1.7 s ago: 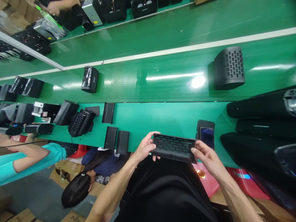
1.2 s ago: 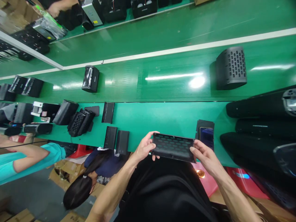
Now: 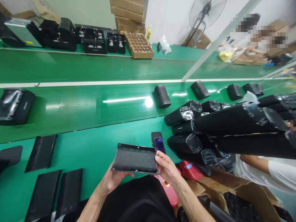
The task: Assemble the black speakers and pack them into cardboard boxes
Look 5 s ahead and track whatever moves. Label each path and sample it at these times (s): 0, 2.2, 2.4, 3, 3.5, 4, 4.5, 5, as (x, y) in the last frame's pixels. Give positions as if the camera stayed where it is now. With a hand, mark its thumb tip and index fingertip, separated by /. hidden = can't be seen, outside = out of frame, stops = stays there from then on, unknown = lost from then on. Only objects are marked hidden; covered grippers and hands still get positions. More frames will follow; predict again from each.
black perforated grille panel: (136, 159) (95, 187) (96, 185) (96, 183) (106, 177) (111, 177) (112, 171) (112, 165)
black speaker body: hidden hidden hidden hidden (132, 167) (126, 169) (128, 167) (123, 157)
left hand: (109, 185)/(126, 157) (65, 192)/(107, 160) (70, 183)/(109, 160) (69, 190)/(107, 158) (100, 177)/(119, 152) (107, 176)/(122, 152) (108, 172)/(126, 152) (109, 160)/(115, 152)

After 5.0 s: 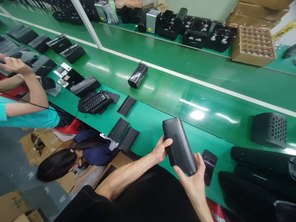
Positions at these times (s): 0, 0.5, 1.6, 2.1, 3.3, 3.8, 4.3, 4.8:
black perforated grille panel: (166, 145) (180, 172) (181, 180) (187, 183) (180, 164) (178, 162) (178, 159) (178, 156)
black speaker body: (179, 146) (192, 166) (203, 176) (207, 176) (185, 165) (185, 162) (185, 159) (185, 155)
left hand: (171, 140)/(172, 137) (165, 149)/(168, 131) (170, 172)/(170, 145) (169, 166)/(166, 146) unknown
right hand: (176, 164)/(198, 152) (193, 184)/(194, 166) (186, 189)/(187, 158) (195, 185)/(197, 172) (190, 164)/(188, 163) (186, 160)/(184, 164) (187, 159)/(185, 164) (186, 156)/(182, 161)

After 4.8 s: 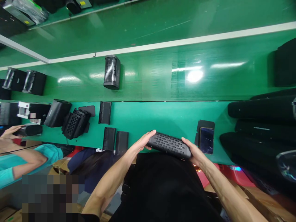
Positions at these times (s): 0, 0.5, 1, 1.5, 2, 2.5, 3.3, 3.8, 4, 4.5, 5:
black perforated grille panel: (169, 144) (170, 145) (171, 150) (172, 149) (169, 111) (210, 63) (222, 67) (233, 71) stops
black speaker body: (169, 147) (170, 147) (171, 141) (173, 139) (167, 112) (206, 64) (224, 76) stops
black speaker body: (112, 72) (112, 72) (112, 72) (112, 72) (112, 72) (116, 69) (173, 126) (177, 125) stops
black perforated grille panel: (122, 143) (122, 143) (122, 143) (122, 143) (122, 143) (122, 143) (122, 143) (124, 145) (124, 146) (149, 148) (172, 156)
left hand: (155, 130)/(156, 136) (155, 131)/(155, 136) (154, 137)/(153, 126) (155, 144)/(152, 127) (142, 108)/(140, 104) (125, 85)/(111, 81) (131, 145)/(129, 144) (124, 152)/(122, 157) (122, 152)/(122, 159) (133, 156)/(134, 155) (154, 149)/(155, 149)
right hand: (180, 138)/(179, 143) (181, 138)/(181, 142) (184, 142)/(186, 131) (186, 144)/(188, 130) (186, 117)/(186, 113) (210, 75)/(206, 83) (173, 126)/(177, 119) (185, 126)/(192, 120) (194, 128)/(202, 124) (173, 139)/(171, 133) (189, 154)/(184, 152)

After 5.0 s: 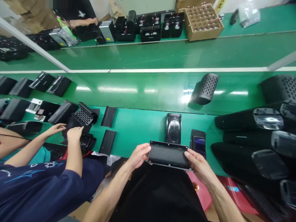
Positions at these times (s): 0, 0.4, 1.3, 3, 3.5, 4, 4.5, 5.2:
black speaker body: (173, 128) (173, 128) (173, 128) (160, 129) (160, 138) (161, 142) (161, 137) (166, 153)
black perforated grille panel: (169, 155) (169, 155) (166, 154) (136, 140) (145, 142) (150, 146) (152, 144) (162, 161)
left hand: (152, 147)/(153, 150) (153, 146)/(152, 149) (151, 146)/(151, 147) (125, 136)/(143, 132) (144, 135)/(159, 131) (147, 137)/(161, 129) (152, 132)/(157, 129) (152, 130)/(154, 127)
right hand: (183, 152)/(179, 153) (182, 152)/(178, 154) (183, 152)/(181, 155) (159, 129)/(167, 121) (157, 139)/(169, 119) (160, 143)/(172, 123) (164, 148)/(180, 128) (180, 159)/(182, 152)

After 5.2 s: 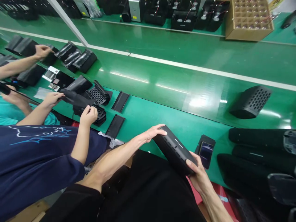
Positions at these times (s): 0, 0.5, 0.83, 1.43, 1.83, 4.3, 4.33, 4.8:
black speaker body: (175, 150) (181, 135) (179, 154) (184, 155) (178, 152) (217, 84) stops
black perforated grille panel: (169, 156) (184, 135) (179, 164) (187, 162) (179, 157) (221, 82) stops
black perforated grille panel: (120, 102) (120, 102) (120, 102) (120, 102) (120, 102) (140, 107) (143, 109) (177, 140)
left hand: (164, 124)/(166, 122) (173, 139)/(177, 127) (169, 163)/(171, 141) (165, 152)/(162, 134) unknown
right hand: (188, 159)/(189, 153) (191, 151)/(179, 142) (190, 159)/(191, 142) (192, 166)/(195, 154) (193, 156)/(188, 150) (175, 139)/(174, 139) (174, 137)/(174, 136) (193, 144)/(190, 149)

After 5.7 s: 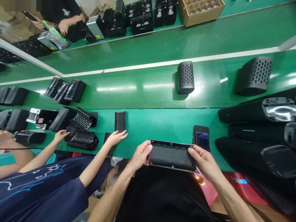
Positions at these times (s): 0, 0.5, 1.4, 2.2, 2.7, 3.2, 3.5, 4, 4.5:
black perforated grille panel: (172, 156) (172, 155) (171, 153) (172, 150) (171, 148) (172, 148) (172, 149) (171, 143) (158, 135)
left hand: (152, 145)/(152, 149) (154, 148)/(154, 149) (153, 151)/(154, 146) (154, 151)/(156, 144) (155, 150)/(156, 143) (154, 150)/(156, 143) (154, 149)/(157, 143) (147, 144)/(156, 137) (153, 148)/(155, 124)
right hand: (188, 148)/(188, 154) (187, 148)/(188, 153) (190, 149)/(189, 147) (189, 146)/(184, 147) (187, 145)/(183, 146) (188, 145)/(184, 146) (188, 145)/(184, 146) (191, 143)/(188, 144) (251, 117)/(259, 113)

